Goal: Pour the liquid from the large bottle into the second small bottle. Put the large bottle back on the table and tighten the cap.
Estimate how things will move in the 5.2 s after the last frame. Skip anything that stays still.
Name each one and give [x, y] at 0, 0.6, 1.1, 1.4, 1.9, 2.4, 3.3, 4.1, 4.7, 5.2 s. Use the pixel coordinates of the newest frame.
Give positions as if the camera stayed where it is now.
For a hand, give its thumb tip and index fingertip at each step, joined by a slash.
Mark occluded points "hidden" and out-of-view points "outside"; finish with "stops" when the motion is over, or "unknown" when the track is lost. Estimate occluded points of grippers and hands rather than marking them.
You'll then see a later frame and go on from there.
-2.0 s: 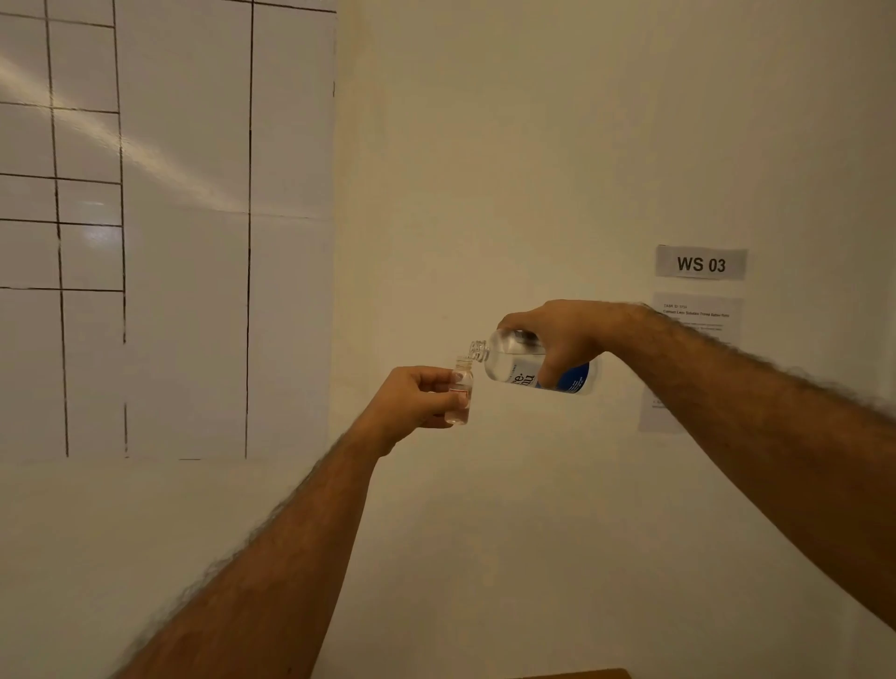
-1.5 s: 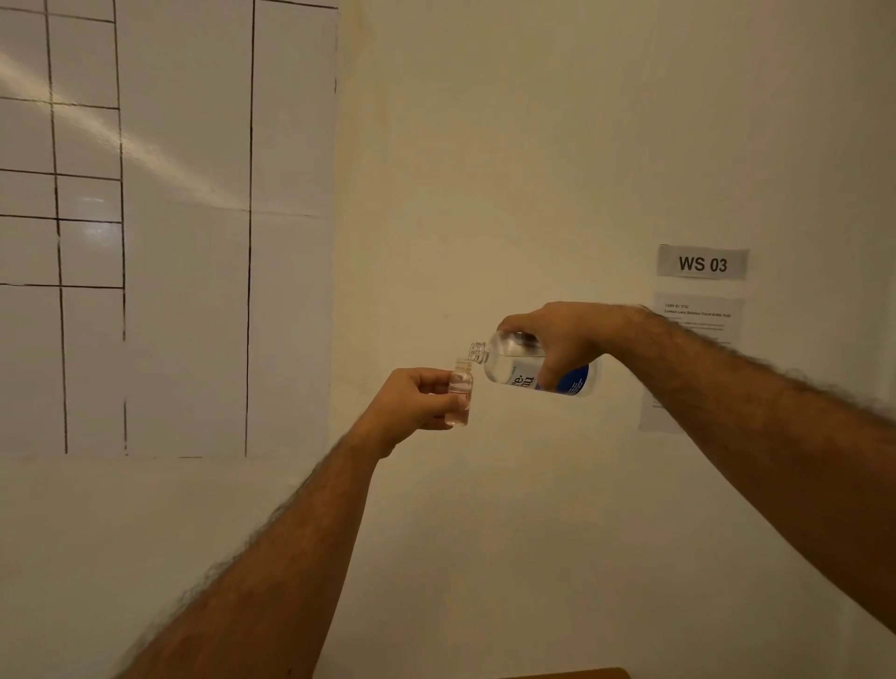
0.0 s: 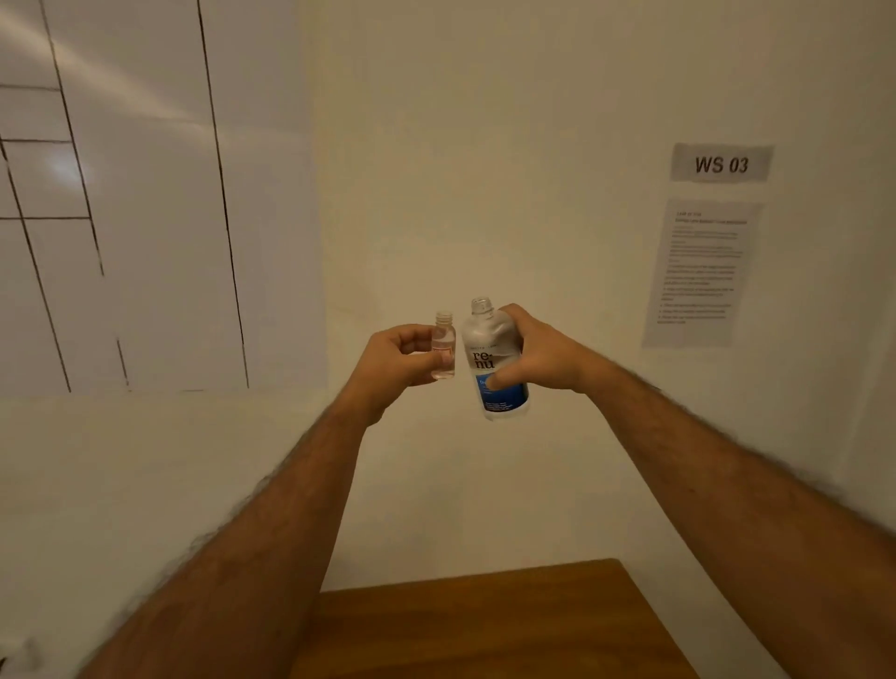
large clear bottle with blue label: [496, 361] [480, 467] [463, 584] [464, 641] outside outside outside outside outside [468, 606]
small clear bottle: [444, 346] [416, 474] [405, 643] outside outside stops
dark blue bottle cap: hidden outside outside outside outside outside outside outside [410, 645] [410, 571]
left hand: [452, 357]/[447, 335] [423, 495]/[417, 472] [416, 663]/[405, 630] outside outside outside outside outside/[403, 676] [407, 635]/[409, 635] [404, 565]/[412, 563]
right hand: [491, 383]/[489, 330] [468, 495]/[488, 440] [442, 611]/[474, 549] [440, 668]/[470, 606] outside/[467, 660] outside/[471, 672] outside/[497, 658] outside/[485, 652] outside/[461, 675] [452, 619]/[471, 574]

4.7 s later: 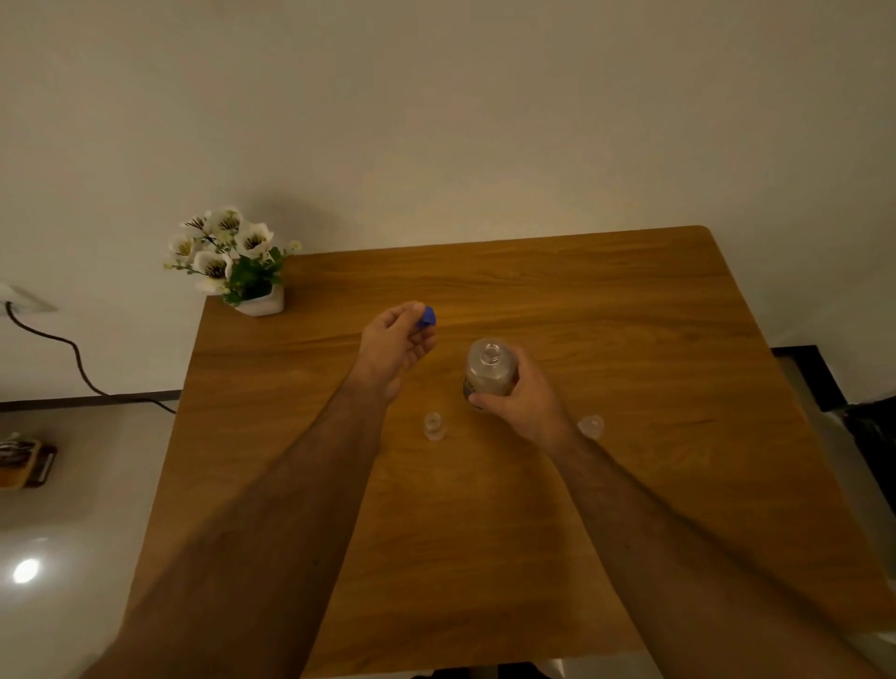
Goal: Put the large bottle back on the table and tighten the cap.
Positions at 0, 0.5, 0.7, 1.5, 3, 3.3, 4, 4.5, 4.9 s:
large clear bottle with blue label: [489, 374] [511, 284] [548, 171] hidden hidden hidden hidden hidden hidden
dark blue bottle cap: [426, 318] [417, 233] [399, 84] hidden hidden hidden hidden hidden hidden
left hand: [421, 308]/[424, 307] [406, 224]/[421, 221] [383, 50]/[406, 80] unknown
right hand: [466, 400]/[490, 348] [486, 302]/[520, 240] [511, 184]/[564, 99] unknown

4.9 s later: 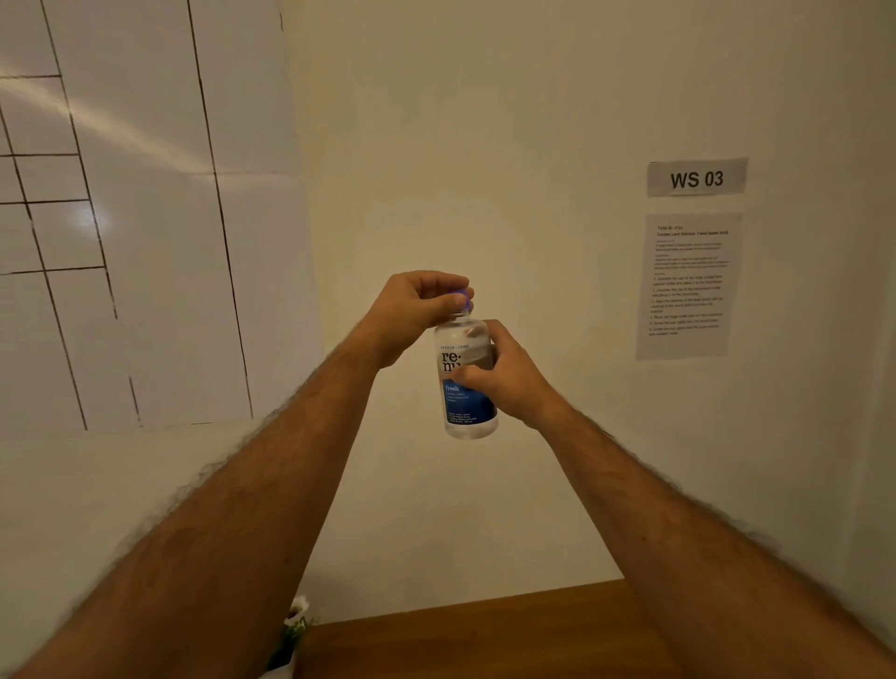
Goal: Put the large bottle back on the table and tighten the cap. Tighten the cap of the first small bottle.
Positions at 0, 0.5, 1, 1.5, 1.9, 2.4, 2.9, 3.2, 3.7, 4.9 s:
large clear bottle with blue label: [466, 375] [462, 382] [464, 386] [465, 386] [462, 384] [457, 386] [454, 439] [450, 488] [456, 596] [447, 669]
dark blue bottle cap: [461, 300] [455, 303] [459, 309] [464, 314] [462, 311] [455, 309] [448, 375] [447, 433] [456, 555] [448, 640]
left hand: [462, 301]/[466, 281] [473, 301]/[465, 296] [475, 303]/[476, 291] [463, 311]/[470, 287] [470, 310]/[462, 291] [476, 306]/[469, 297] [455, 378]/[456, 365] [459, 441]/[449, 415] [445, 605]/[439, 580] outside/[431, 662]
right hand: [449, 371]/[461, 331] [444, 379]/[456, 337] [445, 385]/[457, 341] [452, 382]/[463, 343] [454, 382]/[463, 345] [452, 384]/[458, 349] [446, 441]/[456, 405] [440, 495]/[452, 460] [446, 612]/[461, 571] outside/[462, 643]

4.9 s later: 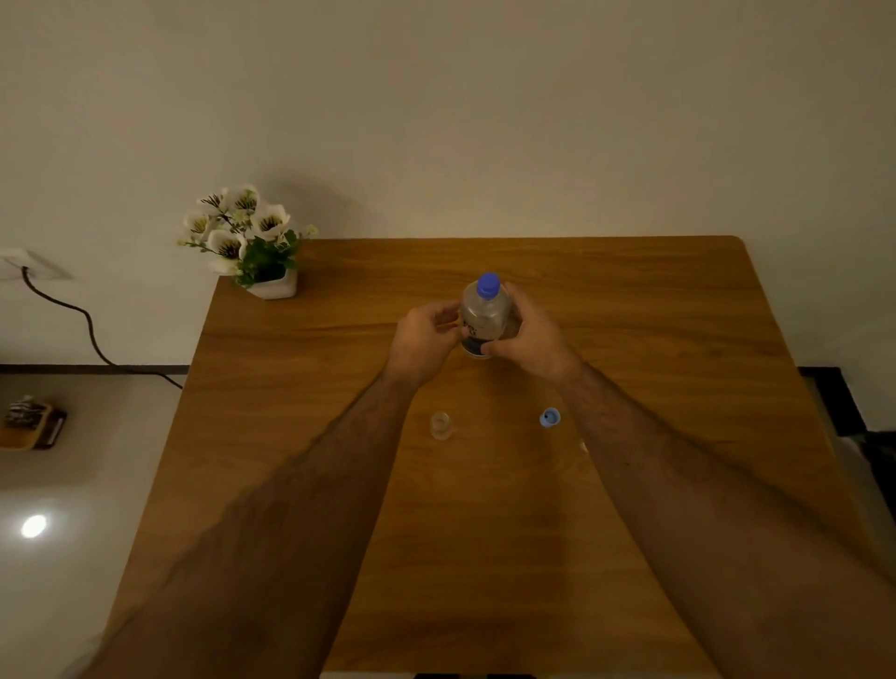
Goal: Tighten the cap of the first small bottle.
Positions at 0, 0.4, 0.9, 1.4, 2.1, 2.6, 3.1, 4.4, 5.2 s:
large clear bottle with blue label: [484, 319] [504, 326] stops
small clear bottle: [602, 443] [602, 443] [602, 443] [601, 438] [659, 314] hidden hidden hidden hidden
small light blue cap: [550, 417] [550, 417] [550, 417] [552, 415] [590, 308] outside hidden hidden hidden
left hand: [466, 332]/[461, 301] [477, 311]/[478, 300] [536, 407]/[543, 376] [555, 422]/[553, 397] [598, 317]/[591, 292] outside unknown
right hand: [479, 353]/[503, 286] [578, 324]/[577, 299] [619, 447]/[609, 418] [576, 451]/[583, 429] [622, 332]/[631, 306] outside unknown

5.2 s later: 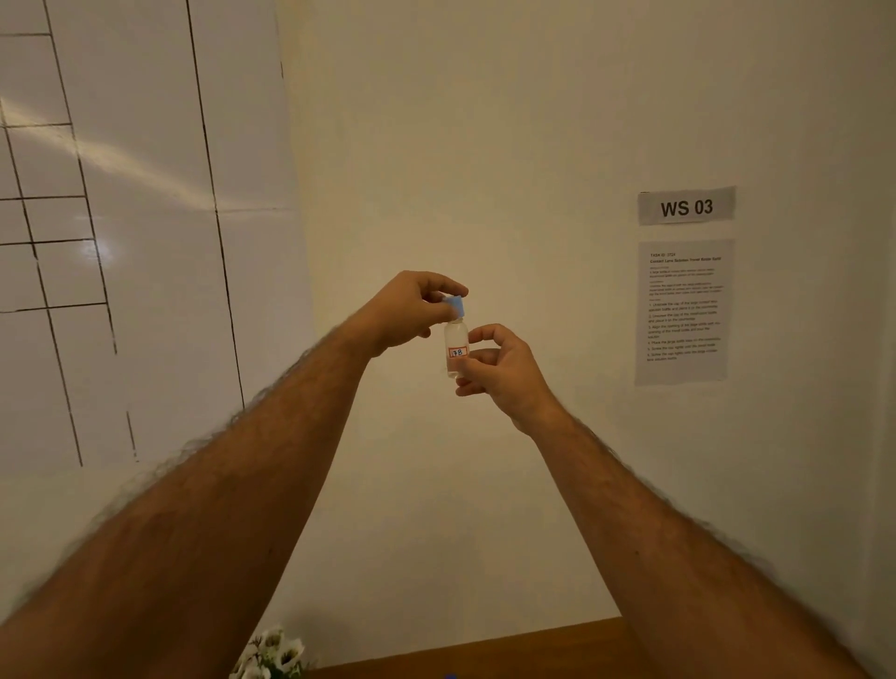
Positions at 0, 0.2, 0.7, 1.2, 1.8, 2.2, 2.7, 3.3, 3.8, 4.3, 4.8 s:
small clear bottle: [456, 346] [459, 346] [458, 348] [466, 351] [467, 356] [465, 357] [465, 360] [468, 365] [474, 398] [499, 512] outside
small light blue cap: [455, 305] [457, 307] [458, 312] [464, 314] [466, 319] [464, 322] [461, 321] [467, 328] [474, 364] [499, 482] [535, 662]
left hand: [456, 307]/[467, 292] [456, 307]/[467, 292] [470, 293]/[469, 297] [457, 297]/[475, 292] [447, 311]/[462, 296] [476, 311]/[459, 295] [477, 318]/[460, 321] [480, 328]/[471, 330] [489, 369]/[477, 363] [511, 489]/[500, 476] [529, 678]/[523, 662]
right hand: [450, 357]/[464, 339] [455, 355]/[466, 337] [454, 358]/[465, 340] [463, 362]/[471, 344] [463, 365]/[473, 347] [461, 366]/[472, 349] [463, 369]/[472, 352] [459, 380]/[466, 368] [463, 409]/[471, 395] [494, 518]/[499, 504] outside/[534, 676]

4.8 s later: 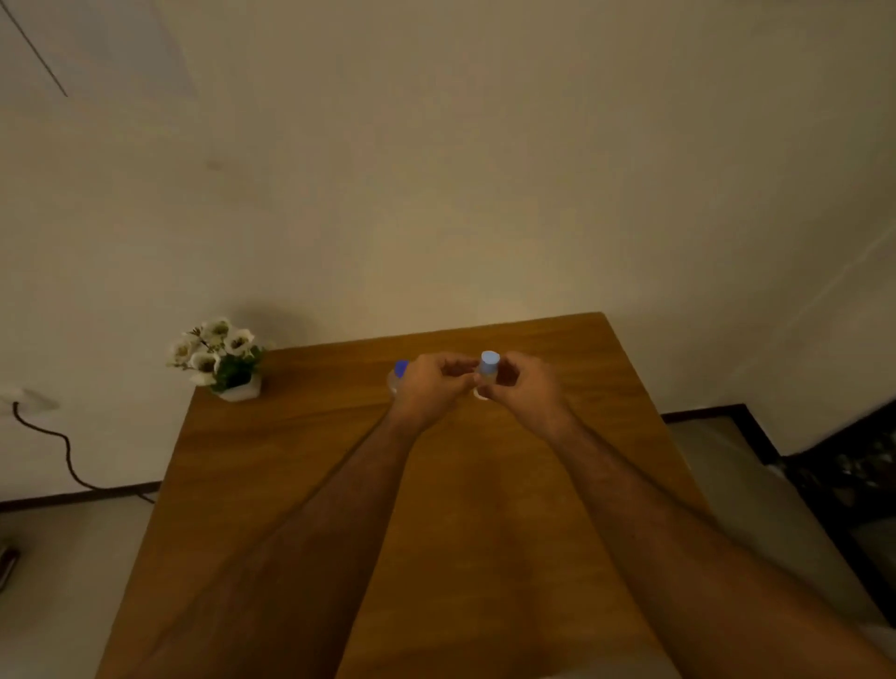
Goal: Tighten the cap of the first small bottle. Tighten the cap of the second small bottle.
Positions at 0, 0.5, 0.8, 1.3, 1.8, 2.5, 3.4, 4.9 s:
small clear bottle: [381, 486] [381, 486] [381, 486] [381, 486] [381, 486] [382, 488] [370, 377] outside
small clear bottle: [484, 381] [487, 453] [488, 461] [489, 465] [489, 465] [489, 465] [489, 465] hidden
small light blue cap: [489, 361] [489, 442] [490, 452] [493, 453] [493, 453] [493, 453] hidden hidden
small light blue cap: [324, 510] [324, 510] [324, 510] [324, 510] [324, 510] [325, 511] [325, 368] outside
left hand: [480, 375]/[476, 360] [471, 456]/[473, 439] [472, 468]/[475, 449] [465, 465]/[466, 448] [355, 442]/[358, 436] [339, 520]/[333, 492] [339, 368]/[334, 359] outside
right hand: [473, 383]/[486, 370] [479, 455]/[490, 452] [482, 463]/[491, 459] [499, 474]/[516, 427] [412, 450]/[400, 430] [383, 505]/[384, 476] [365, 383]/[375, 380] outside

